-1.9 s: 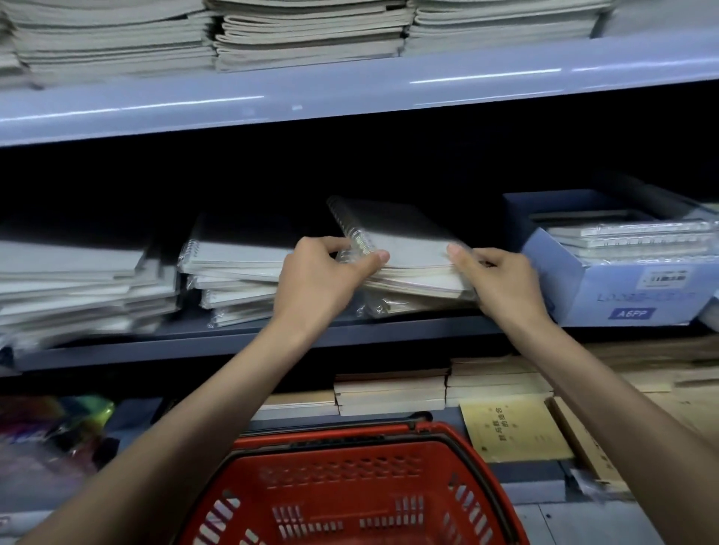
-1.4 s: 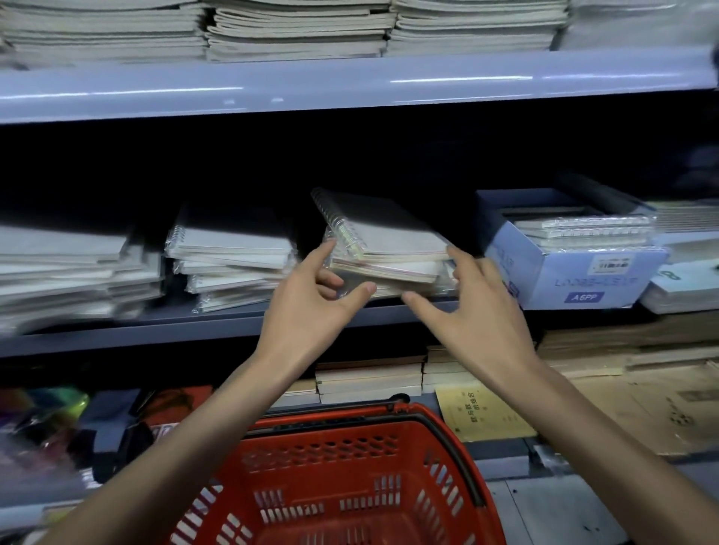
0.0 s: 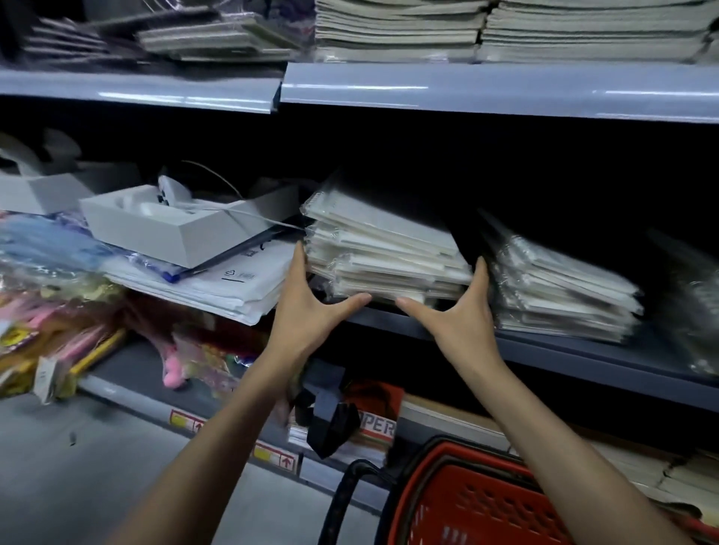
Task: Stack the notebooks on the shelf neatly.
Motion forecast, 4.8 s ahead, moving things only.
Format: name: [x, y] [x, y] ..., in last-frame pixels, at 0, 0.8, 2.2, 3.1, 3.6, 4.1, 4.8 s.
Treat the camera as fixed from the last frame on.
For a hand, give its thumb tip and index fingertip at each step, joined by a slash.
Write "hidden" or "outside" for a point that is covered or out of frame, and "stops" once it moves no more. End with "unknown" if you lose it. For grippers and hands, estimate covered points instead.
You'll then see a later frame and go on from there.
left hand: [373, 294]/[314, 238] [342, 278]/[336, 249] [324, 280]/[324, 257] [353, 266]/[327, 230] [357, 265]/[325, 216] [346, 258]/[320, 219] [354, 235]/[330, 196]
right hand: [398, 297]/[482, 251] [403, 286]/[463, 261] [417, 297]/[470, 248] [396, 273]/[446, 246] [396, 270]/[448, 241] [412, 268]/[418, 259] [402, 254]/[444, 227]

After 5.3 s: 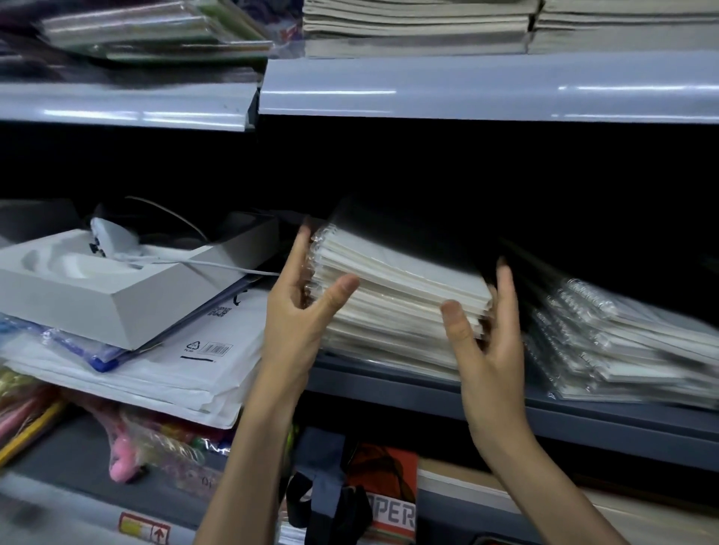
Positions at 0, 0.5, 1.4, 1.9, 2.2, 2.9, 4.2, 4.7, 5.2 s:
left hand: [365, 276]/[312, 221] [349, 261]/[324, 228] [350, 348]/[338, 309] [354, 354]/[333, 300] [352, 355]/[338, 296] [345, 357]/[335, 296] [354, 346]/[343, 294] [349, 346]/[326, 291] [347, 342]/[323, 284]
right hand: [450, 304]/[504, 257] [470, 292]/[485, 260] [436, 343]/[448, 341] [445, 353]/[451, 336] [450, 363]/[467, 310] [435, 374]/[463, 315] [440, 364]/[461, 322] [446, 357]/[449, 317] [458, 347]/[456, 311]

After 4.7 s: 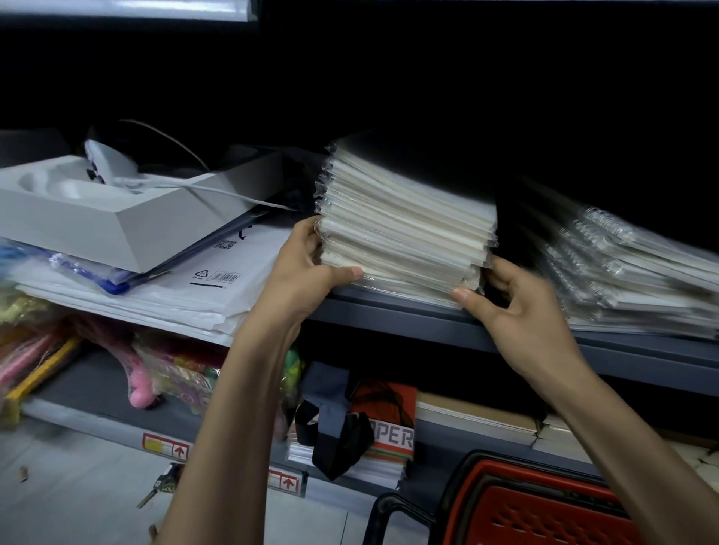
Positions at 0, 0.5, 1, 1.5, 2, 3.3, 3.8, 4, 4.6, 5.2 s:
stack of large white notebooks: [407, 225] [410, 223] [408, 222] [409, 223] [406, 222] [409, 220] [408, 221] [409, 219] [408, 221] [433, 222]
left hand: [356, 279]/[333, 225] [354, 276]/[330, 219] [358, 272]/[353, 234] [361, 274]/[339, 245] [363, 274]/[330, 245] [377, 257]/[346, 194] [371, 248]/[338, 197] [376, 247]/[346, 188] [380, 262]/[352, 206] [485, 293]/[393, 213]
right hand: [454, 288]/[459, 249] [466, 280]/[466, 244] [436, 277]/[452, 253] [453, 283]/[452, 256] [453, 269]/[453, 268] [442, 261]/[496, 214] [441, 253]/[457, 229] [441, 250]/[477, 213] [420, 269]/[487, 219] [579, 316]/[623, 231]

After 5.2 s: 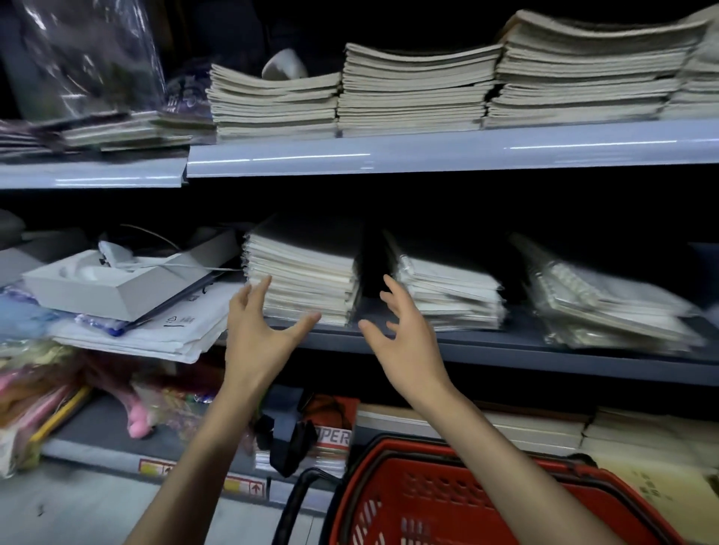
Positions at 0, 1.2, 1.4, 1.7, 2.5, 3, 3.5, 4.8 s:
stack of small white spiral notebooks: [446, 287] [441, 286] [433, 287] [429, 288] [427, 291] [440, 290] [435, 290] [432, 289]
left hand: [317, 312]/[271, 272] [438, 327]/[407, 298] [425, 331]/[402, 305] [414, 335]/[398, 311] [416, 337]/[398, 301] [413, 330]/[413, 307] [390, 322]/[398, 313] [418, 335]/[405, 305]
right hand: [361, 319]/[389, 270] [459, 318]/[497, 276] [460, 340]/[486, 286] [462, 346]/[486, 294] [473, 347]/[480, 289] [469, 342]/[481, 296] [468, 333]/[482, 295] [452, 338]/[479, 287]

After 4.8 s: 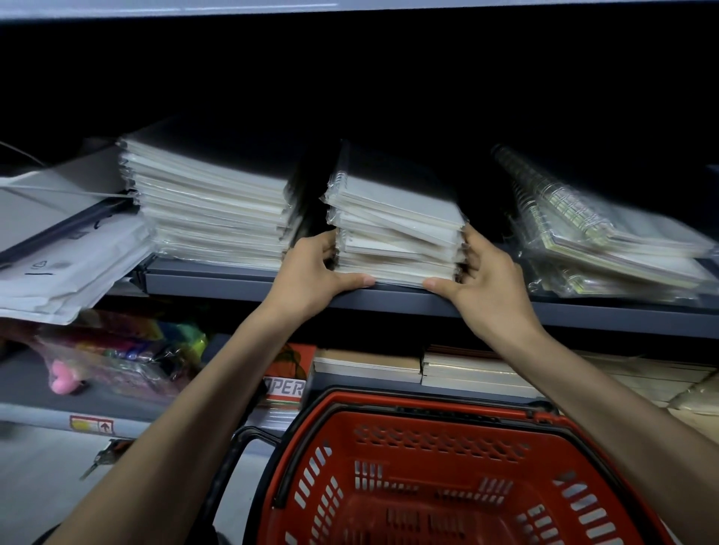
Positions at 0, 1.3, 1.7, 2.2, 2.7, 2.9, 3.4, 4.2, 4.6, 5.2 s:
left hand: [375, 281]/[361, 243] [352, 250]/[337, 217] [373, 270]/[338, 212] [369, 273]/[342, 217] [379, 254]/[347, 195] [374, 247]/[348, 202] [381, 245]/[362, 204] [359, 225]/[354, 216] [360, 227]/[343, 209] [363, 208]/[338, 177]
right hand: [417, 284]/[455, 220] [437, 261]/[456, 223] [441, 281]/[462, 225] [440, 276]/[460, 236] [435, 260]/[459, 211] [450, 253]/[466, 214] [459, 256]/[473, 214] [450, 258]/[464, 219] [449, 260]/[465, 228] [444, 244]/[466, 206]

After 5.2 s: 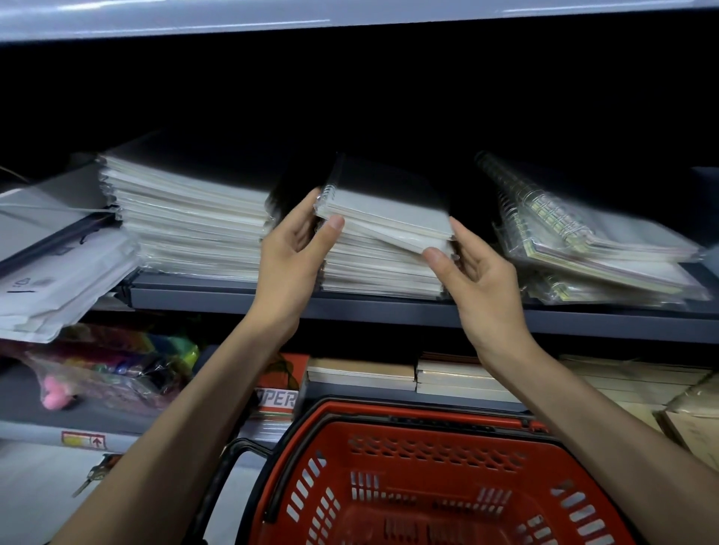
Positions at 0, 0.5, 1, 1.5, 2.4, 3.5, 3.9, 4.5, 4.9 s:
pile of wrapped yellowish spiral notebooks: [593, 245] [593, 245] [593, 245] [593, 245] [593, 245] [593, 245] [593, 245] [584, 237] [569, 231]
left hand: [343, 220]/[319, 189] [339, 232]/[314, 194] [347, 231]/[311, 187] [344, 223]/[324, 191] [346, 283]/[330, 255] [501, 344]/[459, 273] [597, 309]/[523, 242] [579, 292]/[520, 247] [564, 287]/[518, 250]
right hand: [426, 254]/[448, 215] [441, 244]/[450, 210] [440, 248]/[465, 209] [448, 248]/[456, 222] [407, 287]/[435, 229] [612, 286]/[635, 212] [709, 268]/outside [619, 309]/[689, 232] [608, 303]/[631, 255]

